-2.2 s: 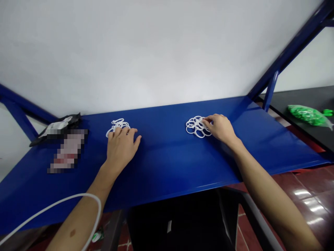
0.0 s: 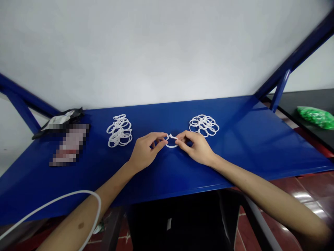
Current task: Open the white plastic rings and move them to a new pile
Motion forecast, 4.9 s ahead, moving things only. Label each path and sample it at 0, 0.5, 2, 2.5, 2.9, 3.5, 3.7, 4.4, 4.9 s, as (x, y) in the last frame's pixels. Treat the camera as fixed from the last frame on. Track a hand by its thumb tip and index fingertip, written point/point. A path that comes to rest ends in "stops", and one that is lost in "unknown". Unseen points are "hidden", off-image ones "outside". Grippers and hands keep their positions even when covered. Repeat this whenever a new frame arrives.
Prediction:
white plastic ring: (172, 142) (171, 148) (203, 126) hidden hidden hidden hidden hidden hidden
white plastic ring: hidden hidden (143, 125) (171, 144) (171, 150) (205, 124) (206, 124) hidden hidden
white plastic ring: hidden hidden hidden (156, 132) (156, 132) (153, 133) (152, 134) (156, 135) (170, 144)
left hand: (167, 140)/(167, 136) (168, 145)/(170, 148) (143, 129)/(146, 123) (167, 143)/(169, 142) (168, 148)/(170, 153) (157, 138)/(158, 134) (154, 137)/(156, 135) (157, 135)/(160, 131) (169, 142)/(168, 142)
right hand: (176, 141)/(176, 142) (174, 150)/(172, 151) (195, 123)/(194, 125) (175, 142)/(173, 143) (173, 152)/(173, 154) (206, 121)/(204, 123) (206, 123)/(205, 124) (207, 119)/(206, 120) (175, 145)/(173, 145)

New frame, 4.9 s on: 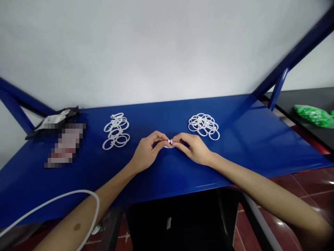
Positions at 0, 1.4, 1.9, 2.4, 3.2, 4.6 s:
white plastic ring: (122, 139) hidden (167, 140) (177, 151) (171, 148) (210, 119)
left hand: (168, 141)/(167, 141) (133, 134)/(136, 131) (161, 143)/(163, 140) (172, 148)/(171, 146) (170, 145)/(170, 147) (140, 141)/(147, 136)
right hand: (174, 144)/(172, 145) (210, 113)/(208, 115) (174, 146)/(170, 140) (174, 147)/(170, 145) (174, 150)/(172, 150) (205, 114)/(202, 113)

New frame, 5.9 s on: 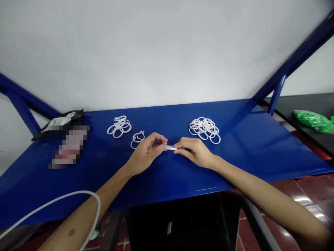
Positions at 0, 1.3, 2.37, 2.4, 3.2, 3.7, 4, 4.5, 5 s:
white plastic ring: (171, 148) (171, 151) (214, 125) (214, 125) hidden hidden hidden hidden hidden
white plastic ring: (138, 137) (138, 137) (139, 136) (139, 136) (156, 141) (167, 146) (171, 147) (174, 151) (174, 152)
left hand: (165, 145)/(165, 142) (169, 148)/(171, 151) (144, 135)/(142, 131) (144, 135)/(142, 131) (153, 136)/(155, 130) (169, 145)/(167, 146) (169, 145)/(167, 144) (171, 150)/(172, 149) (172, 151)/(175, 151)
right hand: (175, 152)/(172, 151) (175, 152)/(174, 154) (215, 123)/(213, 124) (215, 123)/(213, 124) (183, 138)/(180, 135) (171, 151)/(171, 147) (173, 148)/(172, 147) (175, 151)/(174, 152) (176, 155)/(174, 158)

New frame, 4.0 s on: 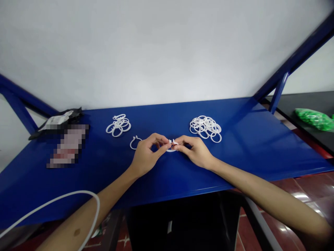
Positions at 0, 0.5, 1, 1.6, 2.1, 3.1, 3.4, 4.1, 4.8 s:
white plastic ring: (172, 146) (174, 150) (174, 151) (215, 117) (217, 118) (222, 123) (222, 123) hidden hidden
white plastic ring: (136, 144) (136, 144) (136, 144) (137, 142) (145, 142) (172, 148) (172, 150) (217, 121) hidden
left hand: (169, 144)/(168, 143) (171, 150)/(173, 148) (172, 150)/(175, 150) (137, 137)/(137, 130) (142, 138)/(145, 133) (170, 145)/(171, 146) (172, 149)/(174, 153) (132, 128)/(131, 130) (165, 143)/(166, 145)
right hand: (173, 147)/(173, 146) (176, 150)/(175, 151) (176, 154)/(175, 157) (215, 115)/(211, 116) (217, 113)/(215, 116) (175, 148)/(174, 150) (174, 154)/(174, 157) (218, 119)/(214, 120) (184, 135)/(181, 130)

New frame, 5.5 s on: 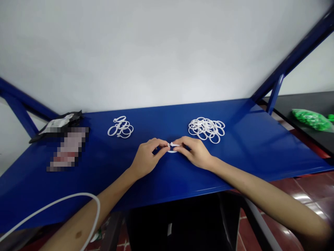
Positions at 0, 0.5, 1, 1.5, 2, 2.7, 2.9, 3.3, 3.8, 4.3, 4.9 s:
white plastic ring: (172, 148) (172, 154) (212, 116) hidden hidden hidden hidden hidden hidden hidden hidden
white plastic ring: hidden hidden hidden hidden (169, 143) (172, 148) (173, 151) (172, 152) (210, 125) stops
white plastic ring: hidden hidden hidden (134, 133) (134, 133) (134, 133) (134, 133) (134, 133) (135, 133) (144, 133) (149, 135)
left hand: (168, 146)/(168, 147) (170, 153)/(171, 155) (132, 134)/(128, 131) (135, 136)/(134, 135) (167, 150)/(170, 150) (168, 147)/(168, 146) (169, 149)/(170, 150) (170, 152)/(172, 152) (139, 136)/(138, 135) (144, 137)/(145, 139) (149, 139)/(149, 141)
right hand: (175, 149)/(172, 146) (174, 157)/(174, 159) (212, 117)/(210, 117) (213, 117)/(211, 117) (176, 145)/(174, 143) (174, 148)/(172, 145) (174, 150)/(173, 152) (174, 154)/(172, 154) (207, 125)/(208, 126) (207, 126)/(210, 131) (207, 124)/(210, 133)

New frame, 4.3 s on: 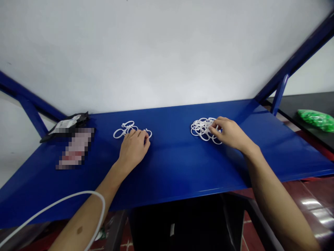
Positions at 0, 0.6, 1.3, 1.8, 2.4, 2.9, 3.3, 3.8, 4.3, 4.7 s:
white plastic ring: (147, 134) (151, 135) (175, 146) (174, 153) (205, 126) (212, 130) (210, 129) hidden hidden hidden
white plastic ring: hidden hidden hidden hidden hidden (138, 128) (138, 128) (170, 144) (176, 147) (177, 148)
left hand: (147, 137)/(147, 140) (152, 139)/(152, 141) (172, 150)/(173, 147) (170, 150)/(175, 153) (144, 132)/(141, 127) (140, 132)/(140, 134) (139, 129)/(140, 132) (172, 151)/(170, 154) (168, 147)/(170, 141) (169, 149)/(169, 151)
right hand: (209, 127)/(212, 132) (209, 125)/(213, 134) (179, 145)/(179, 146) (177, 157)/(176, 160) (205, 127)/(201, 127) (208, 132)/(210, 132) (206, 128)/(207, 129) (176, 149)/(177, 149) (178, 144)/(179, 147) (178, 145)/(179, 147)

